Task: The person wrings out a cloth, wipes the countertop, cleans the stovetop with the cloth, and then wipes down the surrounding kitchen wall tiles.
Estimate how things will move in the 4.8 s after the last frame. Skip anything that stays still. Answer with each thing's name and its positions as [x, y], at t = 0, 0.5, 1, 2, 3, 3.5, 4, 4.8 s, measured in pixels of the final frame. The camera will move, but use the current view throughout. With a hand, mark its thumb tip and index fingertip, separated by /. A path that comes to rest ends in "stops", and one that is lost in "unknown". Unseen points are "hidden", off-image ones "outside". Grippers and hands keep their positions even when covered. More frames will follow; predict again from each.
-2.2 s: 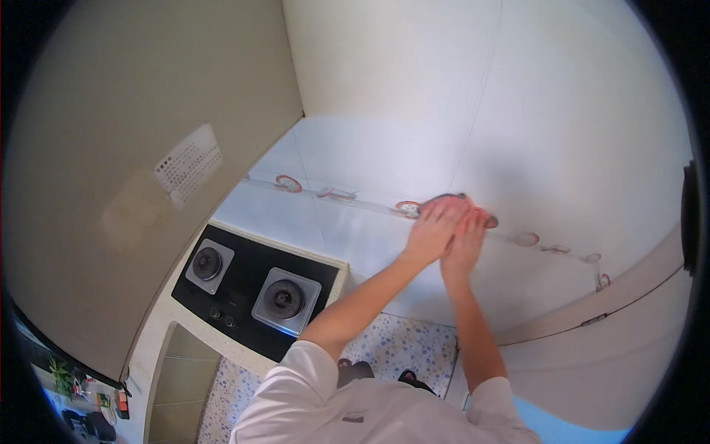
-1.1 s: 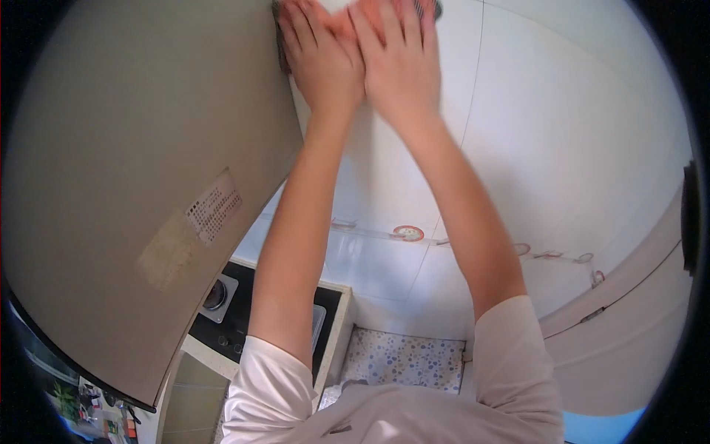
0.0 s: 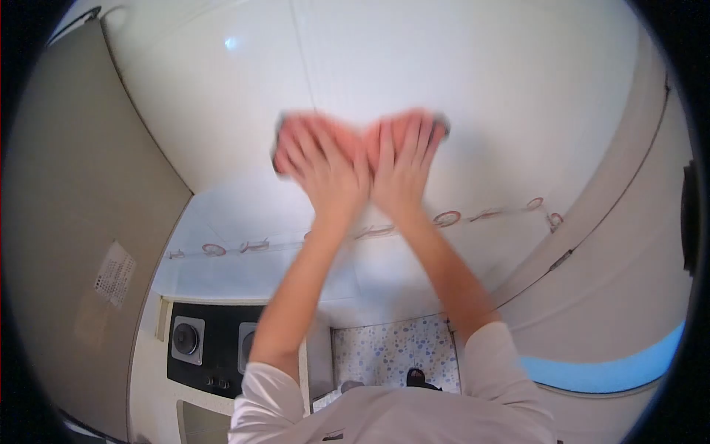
pink cleaning cloth with gray edges: [362, 143] [406, 8] [405, 249] [548, 75] [490, 184] [464, 221] [437, 267] [442, 232]
left hand: [362, 146]/[312, 118] [406, 8]/outside [406, 252]/[380, 244] [554, 78]/[531, 40] [552, 73]/[539, 34] [457, 225]/[436, 213] [431, 268]/[417, 265] [440, 217]/[418, 217]
right hand: [364, 153]/[386, 121] [413, 14]/outside [403, 259]/[413, 243] [547, 85]/[572, 65] [549, 73]/[583, 66] [459, 224]/[489, 203] [433, 268]/[454, 257] [454, 228]/[483, 216]

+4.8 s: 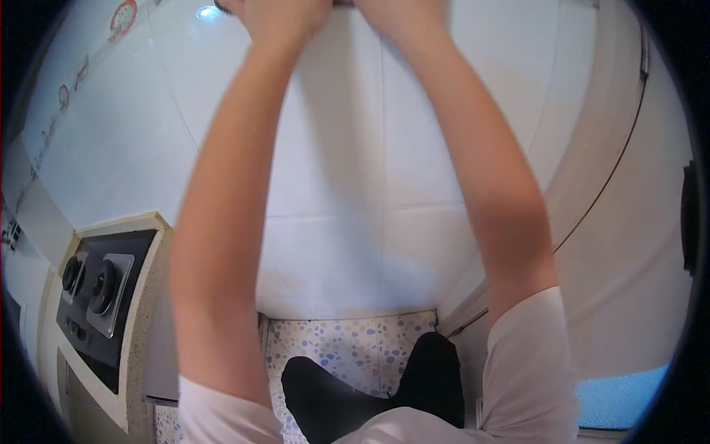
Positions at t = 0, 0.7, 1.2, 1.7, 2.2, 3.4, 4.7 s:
pink cleaning cloth with gray edges: [341, 2] [441, 118] [514, 11] [465, 219] hidden [227, 1] [199, 187]
left hand: outside [440, 126]/[408, 81] [519, 6]/outside [464, 228]/[455, 200] outside outside [207, 197]/[175, 178]
right hand: outside [442, 123]/[487, 94] [524, 10]/[558, 1] [466, 225]/[492, 207] outside outside [212, 204]/[201, 177]

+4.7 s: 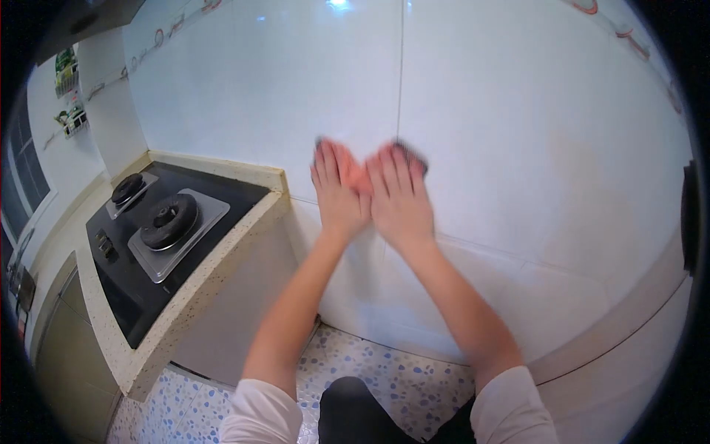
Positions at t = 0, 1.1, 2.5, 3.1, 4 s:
pink cleaning cloth with gray edges: [365, 169] [294, 120] [261, 85] [322, 145] [428, 115]
left hand: [367, 182]/[338, 145] [306, 137]/[275, 121] [273, 95]/[252, 79] [330, 157]/[307, 135] [420, 95]/[353, 62]
right hand: [373, 192]/[375, 159] [297, 138]/[290, 106] [270, 96]/[262, 67] [331, 166]/[325, 132] [441, 110]/[471, 67]

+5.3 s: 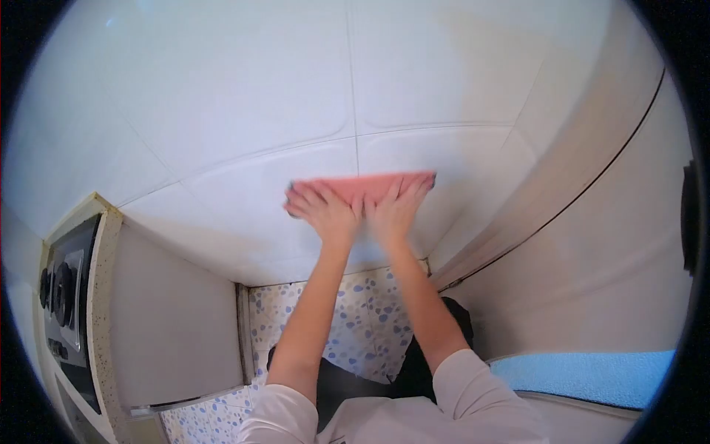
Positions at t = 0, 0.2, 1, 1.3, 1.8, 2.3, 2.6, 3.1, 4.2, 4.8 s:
pink cleaning cloth with gray edges: [362, 191] [373, 207] [438, 158] [413, 223] [375, 202] [300, 140] [328, 241] [255, 196] [241, 245] [143, 222]
left hand: [361, 189]/[310, 176] [372, 203]/[328, 192] [446, 162]/[416, 132] [409, 227]/[386, 211] [374, 202]/[325, 198] [304, 143]/[224, 129] [326, 243]/[290, 235] [255, 198]/[198, 200] [240, 247]/[208, 246] [174, 216]/[144, 214]
right hand: [363, 194]/[398, 170] [378, 208]/[410, 186] [442, 158]/[485, 144] [414, 222]/[442, 204] [371, 200]/[406, 177] [303, 146]/[348, 103] [330, 241]/[347, 228] [256, 197]/[273, 166] [244, 248]/[242, 231] [149, 231]/[129, 217]

